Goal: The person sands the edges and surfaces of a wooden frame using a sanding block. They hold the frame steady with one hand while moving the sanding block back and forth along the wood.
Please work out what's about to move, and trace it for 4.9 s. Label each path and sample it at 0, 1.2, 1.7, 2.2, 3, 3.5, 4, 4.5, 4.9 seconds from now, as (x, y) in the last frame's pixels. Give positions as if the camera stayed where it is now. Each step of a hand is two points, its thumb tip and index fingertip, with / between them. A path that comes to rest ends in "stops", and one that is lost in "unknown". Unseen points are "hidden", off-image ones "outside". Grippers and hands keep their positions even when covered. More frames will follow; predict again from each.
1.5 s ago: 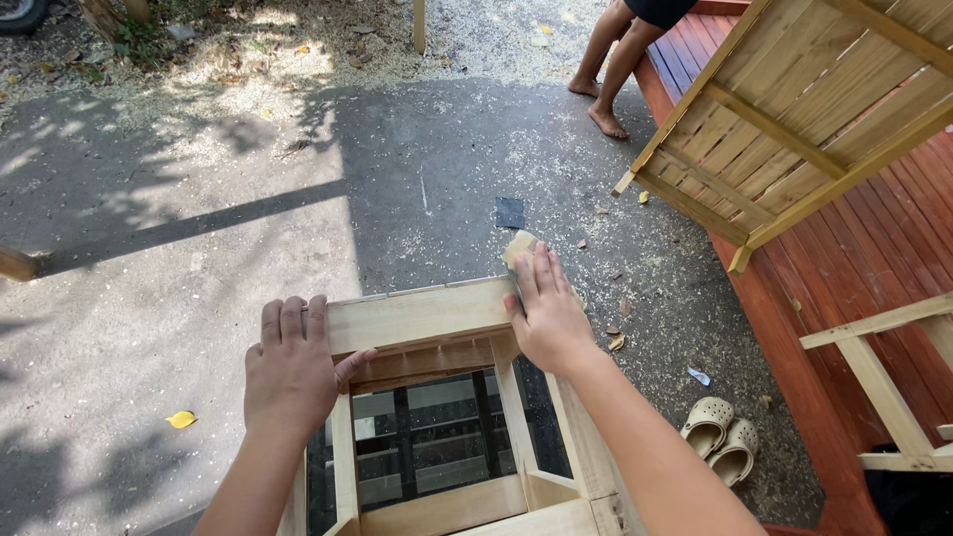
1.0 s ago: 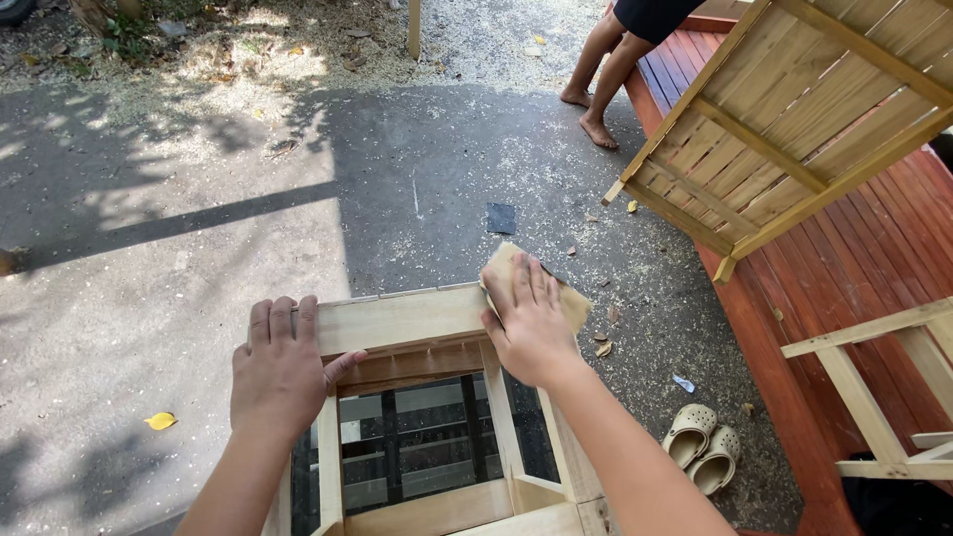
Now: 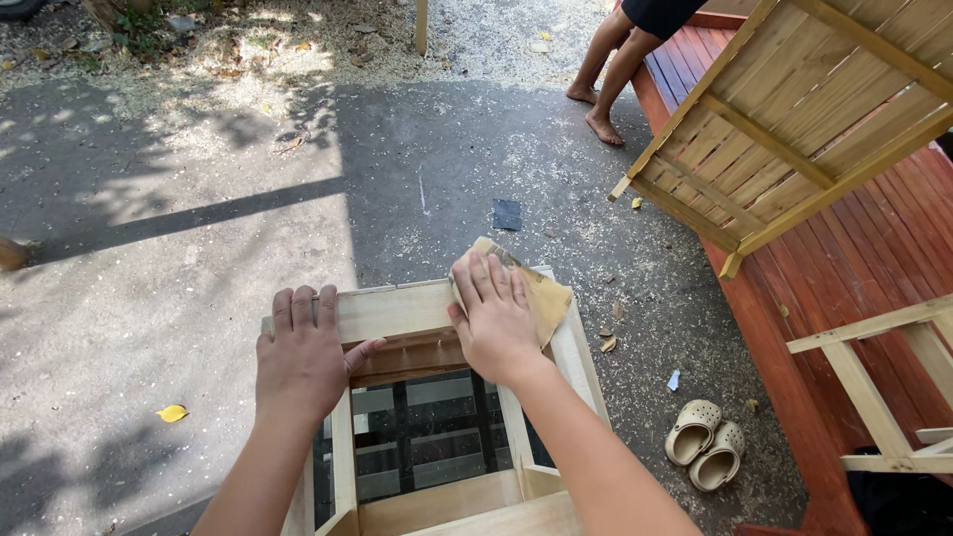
tan sandpaper sheet: (521, 293) (511, 304) (535, 288) (545, 267) (481, 269) (493, 271) (481, 275) (459, 304) (471, 295)
left hand: (386, 344)/(326, 287) (396, 343)/(337, 287) (400, 338)/(339, 285) (388, 339)/(328, 285) (387, 345)/(326, 291) (389, 347)/(327, 292) (389, 345)/(327, 287) (381, 347)/(324, 287) (341, 338)/(321, 274)
right hand: (455, 304)/(461, 260) (450, 315)/(453, 272) (499, 327)/(483, 288) (524, 308)/(497, 277) (455, 302)/(432, 273) (467, 307)/(446, 276) (455, 319)/(429, 280) (446, 353)/(404, 312) (480, 322)/(437, 272)

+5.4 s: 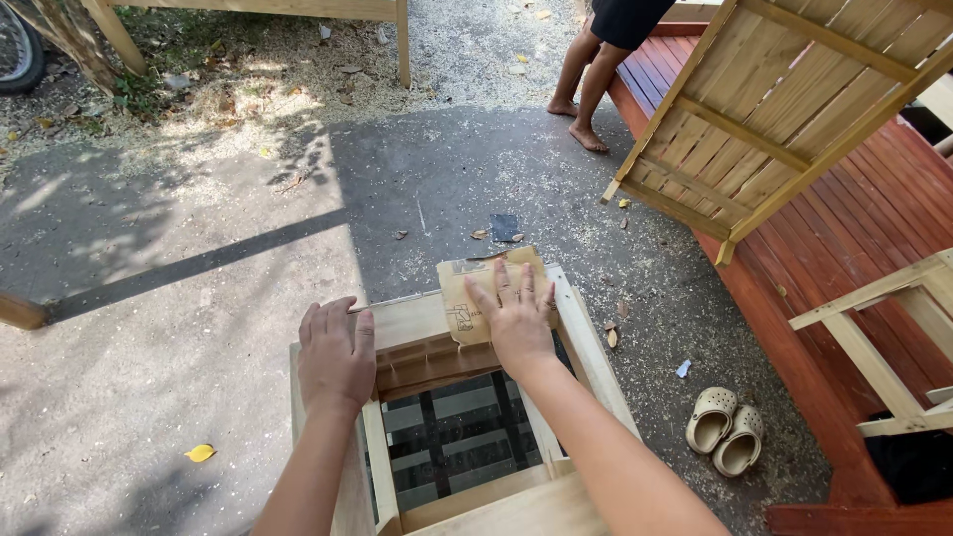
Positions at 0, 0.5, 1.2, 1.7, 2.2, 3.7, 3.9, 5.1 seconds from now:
tan sandpaper sheet: (496, 295) (499, 293) (415, 306) (428, 308) (463, 306) (491, 297) (407, 318) (484, 308)
left hand: (367, 315)/(350, 301) (373, 315)/(351, 300) (372, 317)/(347, 303) (371, 317)/(345, 303) (367, 318)/(339, 300) (368, 315)/(324, 296) stops
right hand: (485, 318)/(461, 273) (477, 332)/(464, 278) (422, 340)/(378, 312) (441, 342)/(382, 313) (459, 328)/(426, 293) (497, 310)/(497, 265) (432, 338)/(424, 292) (490, 332)/(482, 284)

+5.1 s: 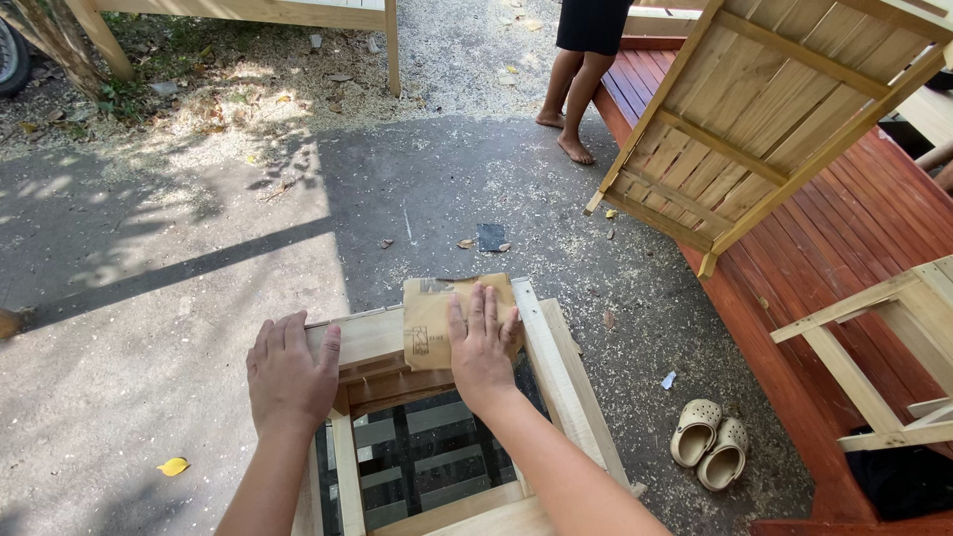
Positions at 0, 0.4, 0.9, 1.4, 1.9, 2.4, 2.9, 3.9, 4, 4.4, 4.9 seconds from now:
tan sandpaper sheet: (460, 320) (467, 308) (438, 319) (391, 315) (424, 310) (530, 297) (451, 310) (419, 310) (413, 312) (444, 305) (494, 302)
right hand: (466, 345)/(457, 297) (479, 344)/(469, 294) (421, 357)/(389, 317) (354, 338)/(350, 306) (387, 349)/(368, 311) (468, 291)/(467, 262) (396, 317)/(396, 282) (361, 322)/(370, 279) (360, 325)/(361, 290) (386, 313)/(390, 276) (432, 292)/(445, 256)

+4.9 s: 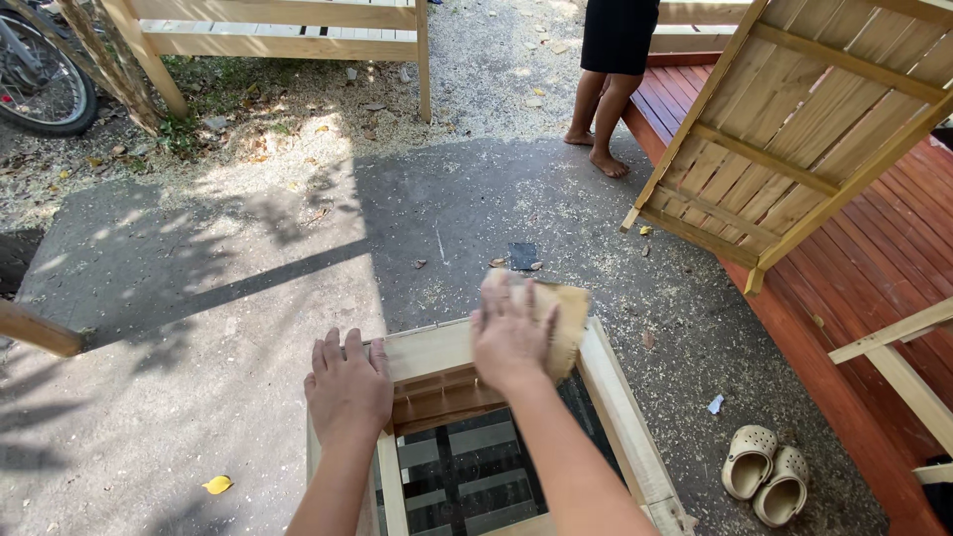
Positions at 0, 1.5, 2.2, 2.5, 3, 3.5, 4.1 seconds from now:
tan sandpaper sheet: (538, 322) (591, 311) (584, 307) (591, 300) (593, 307) (590, 309) (577, 301)
left hand: (375, 343)/(351, 329) (378, 362)/(349, 333) (379, 363)/(348, 332) (380, 361)/(348, 333) (380, 356)/(350, 335) stops
right hand: (476, 312)/(487, 276) (541, 302)/(552, 269) (542, 313)/(547, 281) (550, 310)/(556, 279) (542, 310)/(549, 273) (541, 305)/(551, 270) (539, 297)/(558, 265)

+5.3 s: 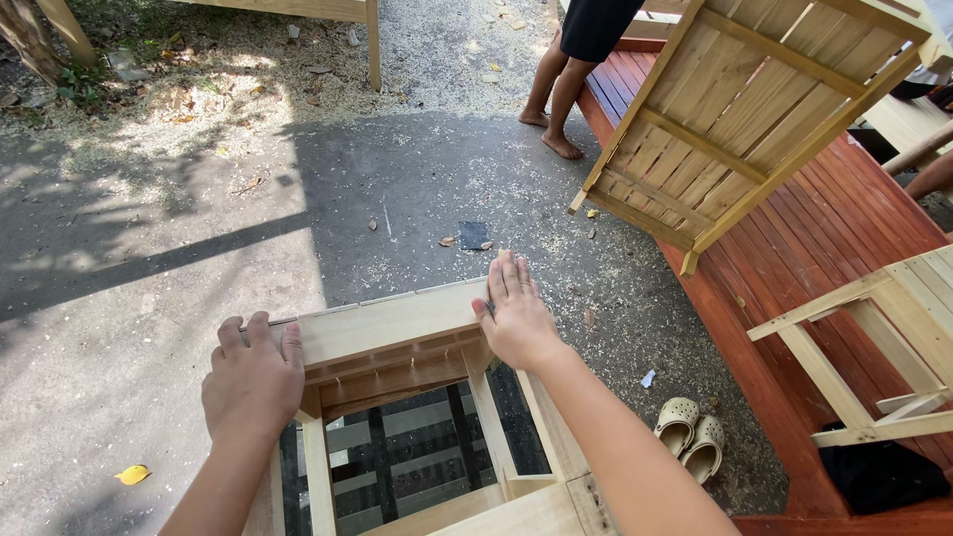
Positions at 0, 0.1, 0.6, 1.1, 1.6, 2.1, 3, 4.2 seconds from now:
tan sandpaper sheet: (511, 292) (547, 345) (529, 305) (545, 315) (537, 316) (537, 305) (543, 335) (541, 350)
left hand: (291, 327)/(258, 316) (292, 328)/(259, 316) (301, 338)/(264, 310) stops
right hand: (475, 299)/(499, 256) (497, 365)/(509, 313) (465, 311)/(478, 266) (490, 323)/(505, 277) (477, 321)/(503, 273) (488, 323)/(510, 280) (500, 339)/(504, 302) (536, 366)/(529, 331)

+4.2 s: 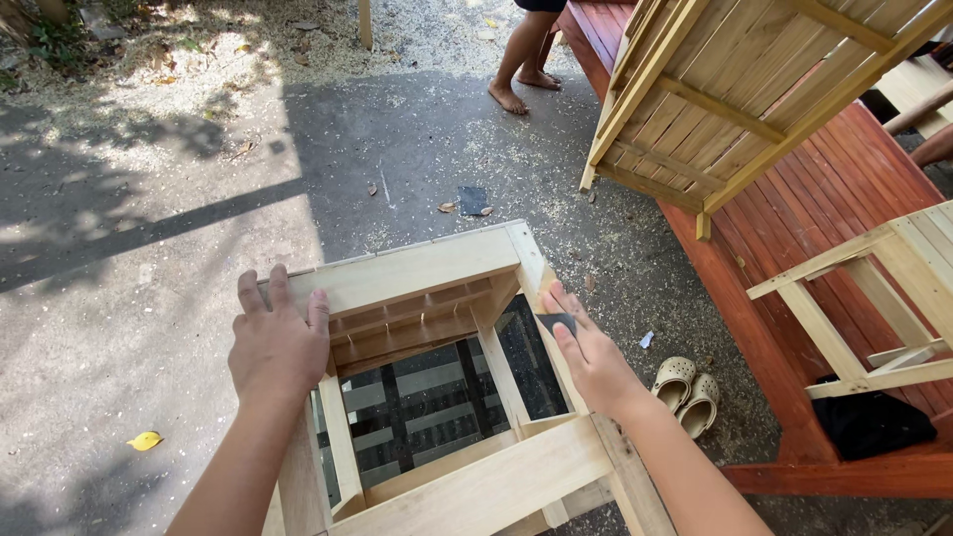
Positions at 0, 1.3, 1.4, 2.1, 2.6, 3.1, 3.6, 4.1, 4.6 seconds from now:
tan sandpaper sheet: (554, 308) (518, 241) (511, 254) (531, 240) (545, 263) (544, 268) (553, 288) (522, 266) (488, 247)
right hand: (549, 325)/(541, 290) (461, 246)/(456, 212) (453, 257)/(446, 223) (501, 258)/(507, 230) (516, 294)/(524, 250) (521, 304)/(533, 255) (504, 309)/(511, 257) (461, 277)/(455, 233) (422, 270)/(421, 230)

